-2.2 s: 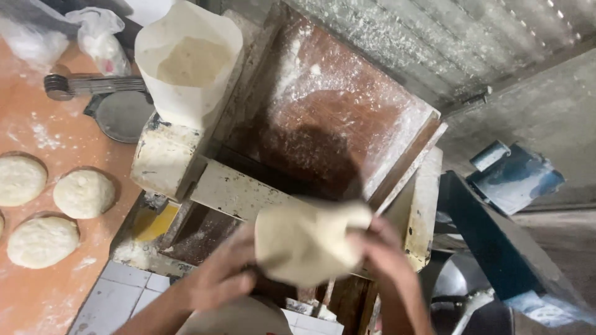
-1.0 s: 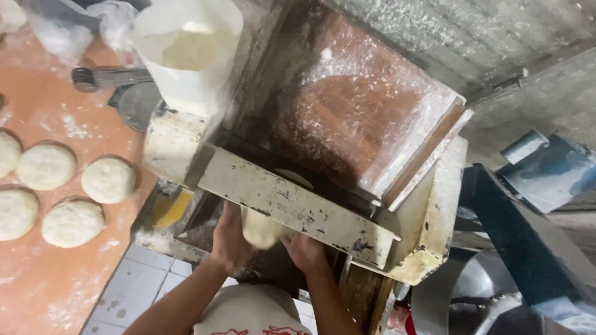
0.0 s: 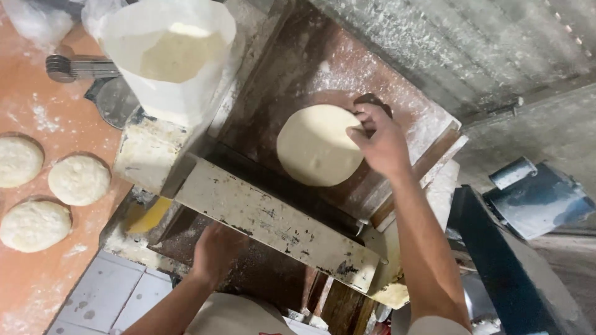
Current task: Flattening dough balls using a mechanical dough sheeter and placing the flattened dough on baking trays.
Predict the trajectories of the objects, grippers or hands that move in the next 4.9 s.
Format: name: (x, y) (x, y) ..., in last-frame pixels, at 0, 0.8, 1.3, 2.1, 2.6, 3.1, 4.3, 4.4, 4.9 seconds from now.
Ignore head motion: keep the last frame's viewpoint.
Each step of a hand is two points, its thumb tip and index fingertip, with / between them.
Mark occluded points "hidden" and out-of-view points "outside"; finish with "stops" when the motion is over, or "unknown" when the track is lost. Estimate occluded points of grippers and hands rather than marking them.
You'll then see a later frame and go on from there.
flattened dough round: (320, 145) (261, 235) outside outside outside outside outside outside outside
left hand: (238, 238)/(238, 230) (215, 232)/(253, 217) outside outside outside outside outside outside outside
right hand: (347, 133)/(357, 111) (309, 235)/(297, 225) outside outside outside outside outside outside outside

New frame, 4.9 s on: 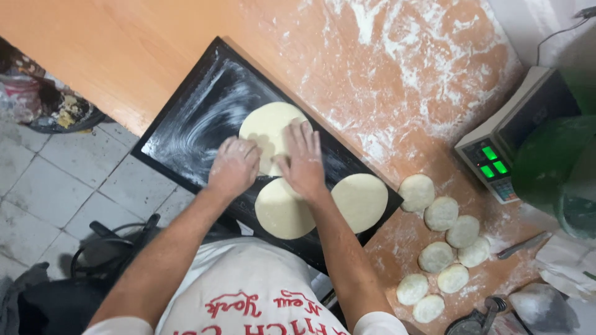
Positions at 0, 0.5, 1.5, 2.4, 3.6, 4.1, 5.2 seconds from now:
round piece of dough: (416, 192) (420, 181) (396, 270) outside outside outside outside
left hand: (259, 160)/(260, 151) (279, 188)/(282, 179) (445, 304)/(437, 296) outside outside outside outside
right hand: (277, 155)/(292, 125) (415, 204)/(429, 201) (449, 321)/(449, 307) outside outside outside outside

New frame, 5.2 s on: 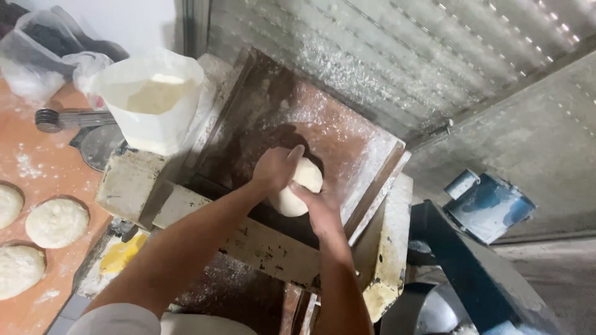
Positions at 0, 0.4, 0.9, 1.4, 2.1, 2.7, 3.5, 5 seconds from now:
round piece of dough: (296, 186) (299, 170) (286, 182) (296, 177) (291, 178) (292, 183) (257, 171) (273, 205)
left hand: (298, 144)/(296, 162) (298, 138)/(291, 161) (290, 141)/(290, 161) (289, 140)/(291, 159) (287, 141)/(287, 164) (282, 142)/(288, 165) (231, 291)/(231, 304) (222, 247)/(226, 237)
right hand: (293, 180)/(300, 166) (298, 173)/(305, 163) (291, 175)/(297, 165) (297, 174)/(302, 164) (298, 175)/(302, 166) (300, 175)/(304, 165) (270, 170)/(277, 163) (287, 191)/(281, 176)

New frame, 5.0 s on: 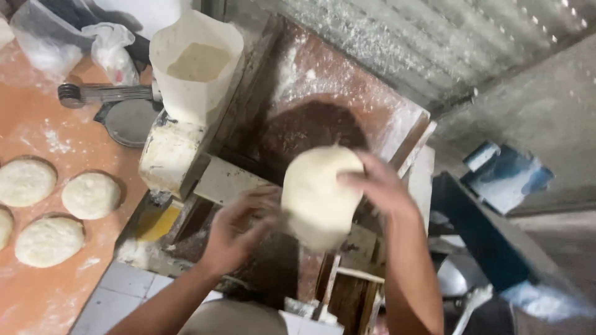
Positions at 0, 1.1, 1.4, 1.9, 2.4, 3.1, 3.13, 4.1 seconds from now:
round piece of dough: (321, 195) (265, 237) (295, 279) (321, 161) (287, 182) (284, 270) (291, 259) (296, 170)
left hand: (272, 234)/(276, 224) (239, 222)/(259, 223) (258, 284)/(280, 255) (243, 242)/(253, 257) (227, 198)/(251, 193) (239, 279)/(267, 249) (247, 272)/(271, 242) (235, 203)/(260, 201)
right hand: (338, 183)/(332, 166) (298, 230)/(290, 221) (326, 277)/(314, 250) (346, 147)/(351, 132) (284, 271)/(273, 260) (324, 267)/(311, 241) (334, 249)/(321, 222) (313, 249)/(294, 240)

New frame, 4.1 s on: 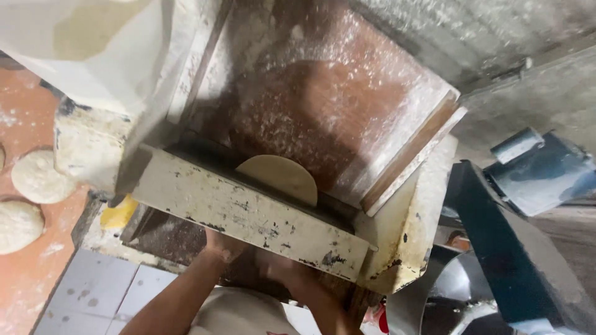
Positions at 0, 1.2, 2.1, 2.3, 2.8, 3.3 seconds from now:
round piece of dough: (277, 181) outside outside outside outside outside
left hand: (210, 211)/(239, 210) outside outside outside outside outside
right hand: (279, 275)/(262, 261) outside outside outside outside outside

